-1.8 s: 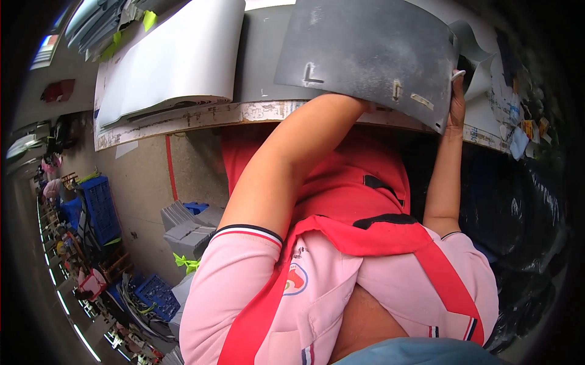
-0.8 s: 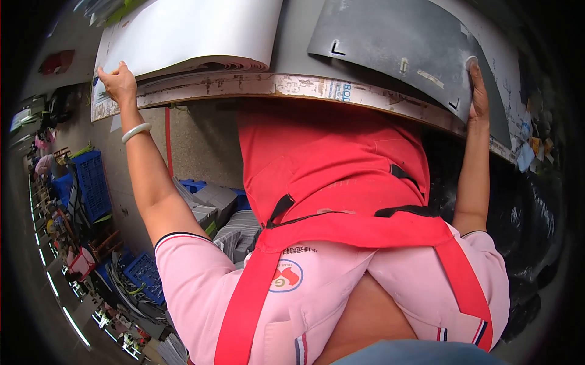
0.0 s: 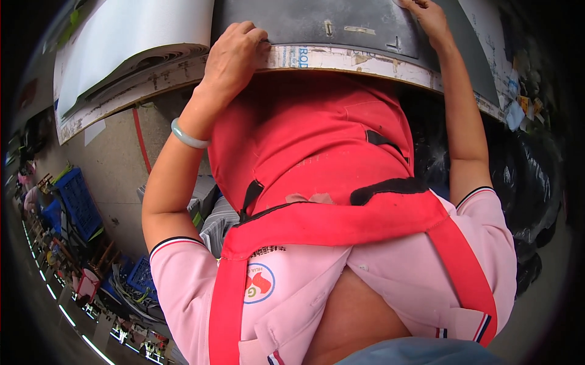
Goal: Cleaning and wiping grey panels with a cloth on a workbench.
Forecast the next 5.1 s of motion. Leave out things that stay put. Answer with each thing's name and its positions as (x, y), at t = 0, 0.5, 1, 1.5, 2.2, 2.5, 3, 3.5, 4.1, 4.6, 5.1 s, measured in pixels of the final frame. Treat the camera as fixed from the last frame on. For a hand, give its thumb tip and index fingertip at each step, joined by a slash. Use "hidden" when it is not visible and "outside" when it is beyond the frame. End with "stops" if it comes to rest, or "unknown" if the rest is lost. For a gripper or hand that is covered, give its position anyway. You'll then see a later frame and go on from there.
grey template with corner slots: (324, 18) (323, 24) (326, 20) (319, 19) outside stops
white round chalk: (399, 3) (400, 3) (400, 4) (400, 4) (411, 19) (400, 37) (422, 41) (422, 42) (421, 44) (406, 44) (392, 47)
left hand: (265, 44)/(263, 37) (261, 46)/(258, 40) (260, 43)/(255, 38) (283, 39)/(281, 33) (338, 17)/(346, 5) (342, 14)/(346, 1) (342, 15)/(344, 2) (342, 14)/(345, 2) (346, 15)/(348, 0) (350, 19)/(349, 1) (350, 19)/(349, 2)
right hand: (402, 0)/(404, 5) (401, 3)/(405, 9) (399, 1)/(403, 6) (399, 7)/(404, 9) (411, 19)/(408, 20) (404, 39)/(404, 38) (423, 38)/(419, 39) unknown

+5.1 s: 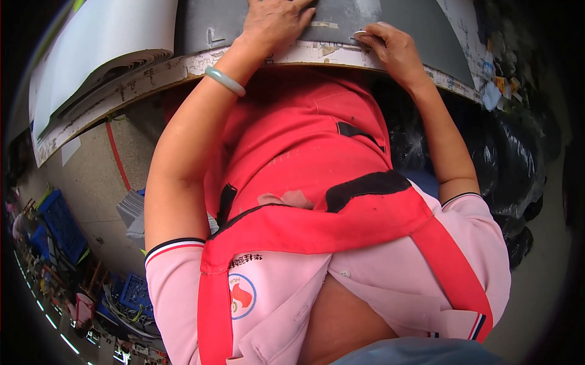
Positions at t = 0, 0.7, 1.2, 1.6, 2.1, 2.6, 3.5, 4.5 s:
white round chalk: (360, 35) (373, 1) outside outside outside outside outside (238, 26)
right hand: (363, 36)/(365, 32) outside outside outside outside outside outside (221, 29)/(221, 21)

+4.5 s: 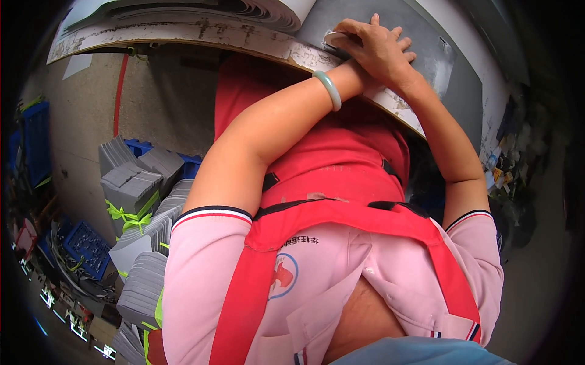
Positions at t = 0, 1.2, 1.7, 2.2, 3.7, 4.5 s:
grey template with corner slots: (402, 41) (402, 41) (516, 132) (490, 112) (494, 135) (494, 135)
white round chalk: (333, 38) (453, 87) (521, 160) (491, 137) (494, 144) (494, 144)
clipped stack of grey panels with white backs: (201, 9) (201, 9) (201, 9) (201, 9) outside outside
left hand: (403, 70)/(413, 54) (401, 68)/(417, 60) (396, 96)/(412, 94) (409, 100)/(420, 98) outside/(116, 7) (155, 29)/(154, 29)
right hand: (335, 38)/(337, 30) (445, 82)/(438, 81) (516, 157)/(514, 149) (493, 138)/(489, 137) (485, 180)/(488, 179) (487, 176)/(487, 177)

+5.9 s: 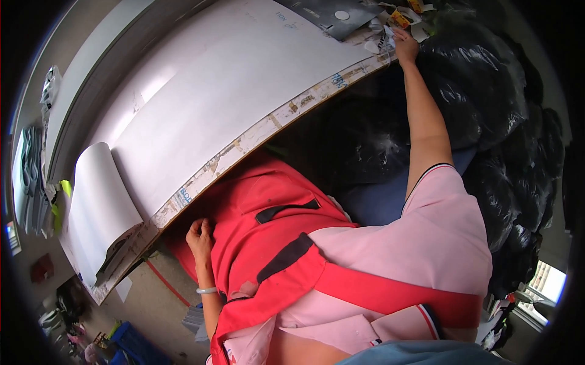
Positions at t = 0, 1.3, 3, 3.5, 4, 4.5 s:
white wiping cloth: (390, 36) (168, 178) (173, 187) (183, 196) (187, 193) (205, 194)
left hand: (204, 221)/(206, 222) (142, 168)/(172, 150) (174, 183)/(179, 171) (153, 183)/(166, 178) (161, 184)/(184, 160) (177, 175)/(201, 150)
right hand: (389, 35)/(388, 29) (191, 205)/(164, 175) (175, 168)/(178, 133) (211, 205)/(186, 191) (202, 191)/(187, 165) (221, 182)/(199, 185)

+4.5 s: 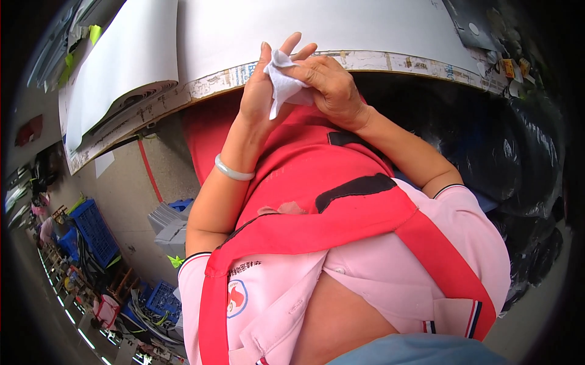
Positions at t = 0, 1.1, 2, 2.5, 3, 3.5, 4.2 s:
white wiping cloth: (285, 80) (499, 72) hidden hidden hidden hidden hidden
clipped stack of grey panels with white backs: (128, 64) (128, 64) (119, 78) (127, 50) (125, 64) stops
left hand: (261, 46)/(300, 39) (280, 94)/(286, 92) (253, 79)/(207, 36) (66, 107)/(66, 102) (126, 168)/(128, 162) (199, 213)/(206, 206) (181, 207)/(184, 202)
right hand: (306, 80)/(287, 68) (461, 47)/(466, 44) unknown

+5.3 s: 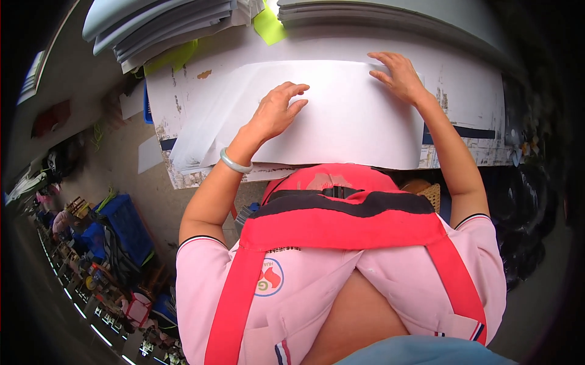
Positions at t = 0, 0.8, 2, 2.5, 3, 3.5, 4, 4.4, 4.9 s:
clipped stack of grey panels with white backs: (315, 114) (337, 117) (309, 130) (275, 116) (274, 123) (284, 127) (318, 120) (328, 118) (313, 120)
left hand: (304, 101)/(305, 89) (321, 99)/(310, 79) (232, 153)/(228, 121) (228, 153)/(225, 139) (279, 163)/(272, 143) (377, 118)/(371, 99) (397, 167)/(412, 149) (310, 163)/(310, 154) (200, 162)/(198, 167)
right hand: (374, 71)/(373, 54) (381, 98)/(364, 60) (408, 144)/(388, 107) (371, 136)/(358, 123) (332, 169)/(327, 161) (396, 144)/(401, 130) (451, 158)/(443, 151) (444, 133)/(461, 132) (454, 105)/(460, 111)

